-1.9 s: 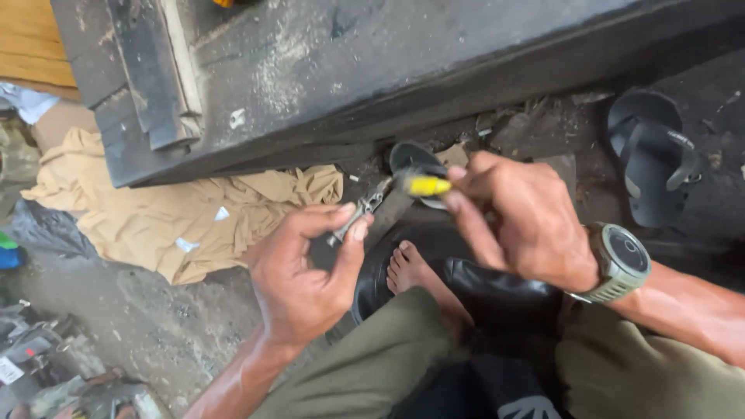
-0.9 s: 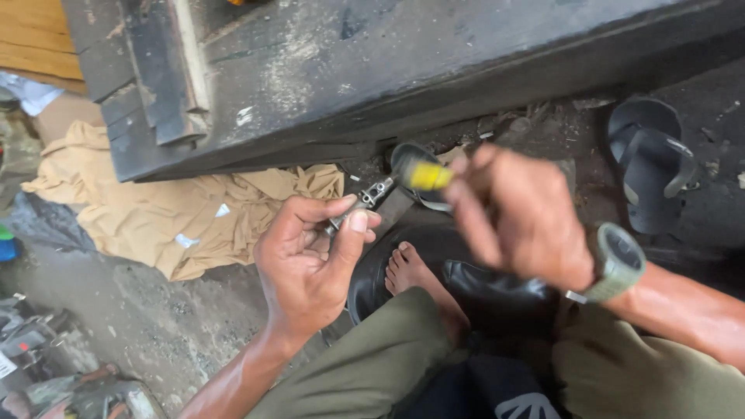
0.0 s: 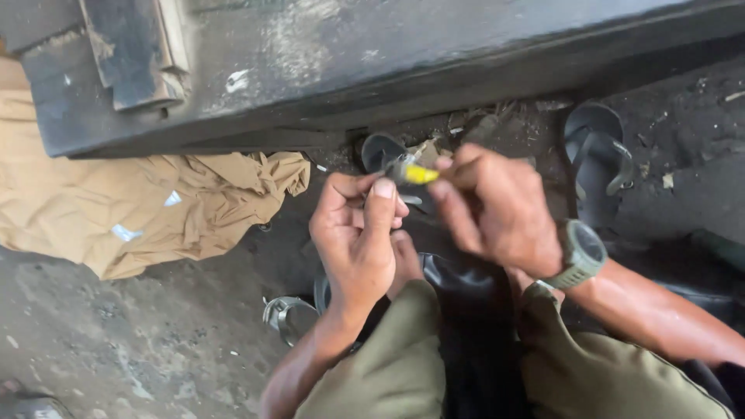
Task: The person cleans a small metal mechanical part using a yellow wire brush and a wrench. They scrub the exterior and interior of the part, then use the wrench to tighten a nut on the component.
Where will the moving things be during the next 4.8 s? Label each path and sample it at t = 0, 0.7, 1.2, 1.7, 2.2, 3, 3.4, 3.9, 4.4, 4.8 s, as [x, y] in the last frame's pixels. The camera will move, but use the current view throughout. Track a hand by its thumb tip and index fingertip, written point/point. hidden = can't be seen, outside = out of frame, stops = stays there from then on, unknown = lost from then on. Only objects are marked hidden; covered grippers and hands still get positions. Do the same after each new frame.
small cylindrical metal part: [388, 173] [382, 166] [374, 176] [384, 196] [395, 224] [409, 259] [411, 256] [412, 253] [407, 247] [395, 226]
yellow wire brush: [431, 176] [418, 189] [419, 183] [447, 152] [449, 183] [457, 199] [459, 197] [463, 198] [465, 195] [457, 178]
left hand: [383, 190]/[384, 193] [358, 180]/[356, 195] [363, 193]/[361, 207] [364, 210]/[361, 220] [392, 241]/[378, 234] [416, 297]/[400, 268] [417, 294]/[403, 268] [413, 290]/[396, 263] [400, 279]/[379, 255] [388, 250]/[367, 238]
right hand: [444, 188]/[454, 189] [435, 187]/[441, 194] [439, 178]/[451, 188] [459, 162]/[464, 161] [424, 198]/[411, 196] [431, 218]/[410, 217] [434, 215]/[410, 214] [436, 214]/[414, 215] [438, 209]/[434, 226] [448, 188]/[434, 174]

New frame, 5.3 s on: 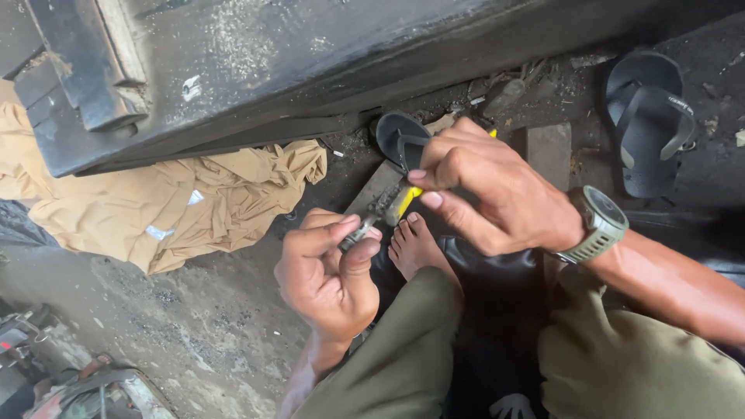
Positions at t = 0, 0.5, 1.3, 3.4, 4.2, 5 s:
small cylindrical metal part: [360, 232] [358, 222] [348, 229] [382, 225] [364, 229] [365, 229]
yellow wire brush: [419, 187] [425, 173] [428, 156] [489, 176] [476, 189] [477, 208]
left hand: [363, 233]/[348, 232] [365, 236]/[347, 231] [335, 243]/[321, 241] [355, 258]/[349, 236] [327, 248]/[333, 231] [319, 229]/[342, 231]
right hand: [429, 202]/[453, 204] [431, 190]/[459, 194] [435, 175]/[450, 181] [441, 195]/[443, 192] [418, 210]/[417, 197] [413, 230]/[417, 211]

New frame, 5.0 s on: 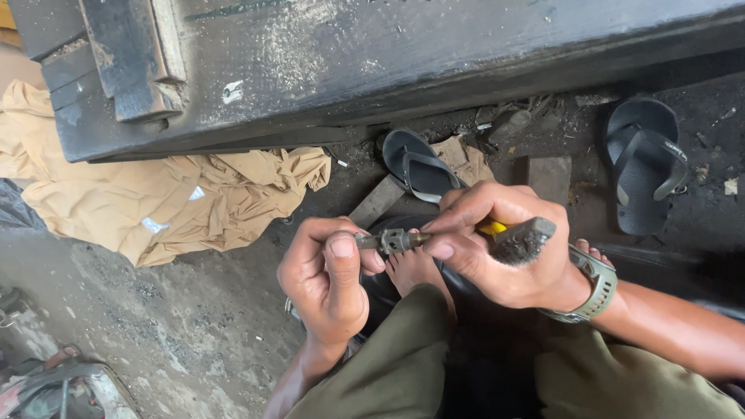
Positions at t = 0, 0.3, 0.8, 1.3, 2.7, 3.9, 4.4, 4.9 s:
small cylindrical metal part: [385, 241] [384, 237] [383, 223] [397, 224] [420, 254] [389, 243] stops
yellow wire brush: [498, 230] [492, 225] [476, 205] [459, 195] [467, 215] [484, 220] stops
left hand: [341, 237]/[359, 241] [338, 232]/[357, 239] [355, 241]/[349, 227] [398, 244]/[371, 226] [421, 277]/[409, 254] [369, 267]/[358, 239] [367, 258]/[354, 235] [366, 256]/[353, 237]
right hand: [435, 246]/[438, 228] [430, 236]/[440, 227] [426, 205]/[424, 202] [423, 195]/[460, 216] [424, 236]/[414, 212] [429, 243]/[426, 214] [436, 237]/[428, 213] [438, 239]/[426, 215]

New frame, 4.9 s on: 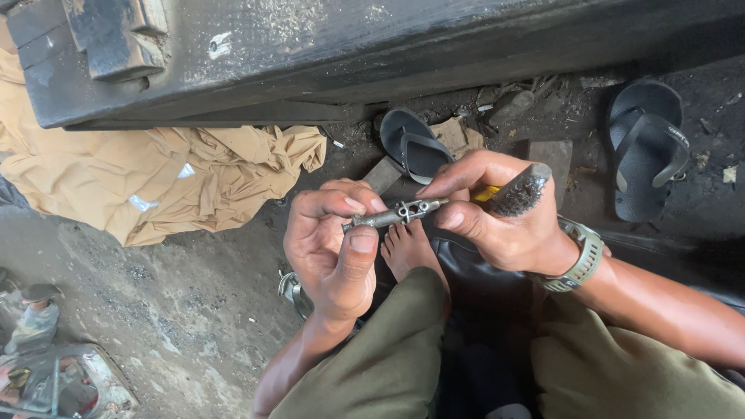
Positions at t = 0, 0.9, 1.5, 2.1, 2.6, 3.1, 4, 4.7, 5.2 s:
small cylindrical metal part: [393, 215] [392, 222] [396, 221] [385, 215] [383, 218] [388, 222] [382, 209] [383, 225] [358, 213]
yellow wire brush: [492, 193] [491, 196] [490, 191] [484, 192] [482, 191] [480, 194] [469, 211] [473, 205] [500, 192]
left hand: [368, 231]/[354, 212] [377, 249]/[354, 225] [399, 244]/[370, 219] [391, 225]/[373, 210] [390, 225]/[372, 212] [394, 231]/[374, 217] [389, 215]/[377, 202] [386, 230]/[374, 220] [357, 222]/[343, 205]
right hand: [444, 216]/[430, 191] [442, 207]/[425, 190] [444, 199]/[430, 187] [438, 202]/[425, 187] [440, 200]/[428, 191] [441, 205]/[426, 194] [440, 204]/[442, 204] [437, 206]/[428, 202] [486, 215]/[480, 159]

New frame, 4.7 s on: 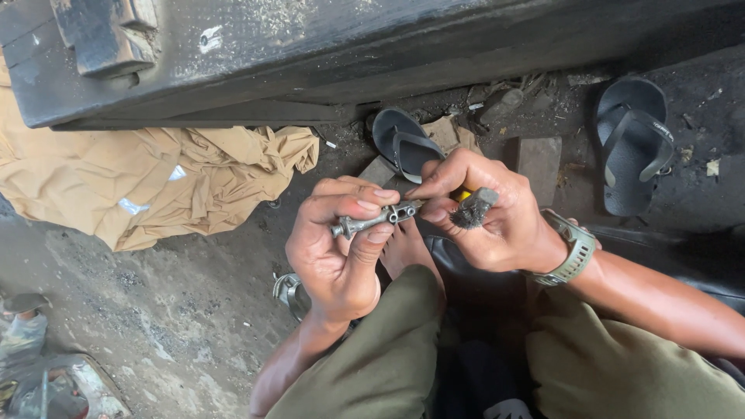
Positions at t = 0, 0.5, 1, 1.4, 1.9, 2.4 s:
small cylindrical metal part: [377, 219] [352, 206] [141, 204] [161, 181] [403, 150] [498, 182]
yellow wire brush: [466, 199] [491, 185] [547, 17] outside stops
left hand: [380, 222]/[367, 213] [350, 215]/[337, 199] [141, 217]/[131, 185] [173, 192]/[173, 142] [433, 176]/[442, 104] [534, 212]/[548, 109]
right hand: [430, 200]/[421, 195] [479, 205]/[472, 150] [430, 29]/[367, 51] [284, 23]/outside [491, 252]/[485, 232] unknown

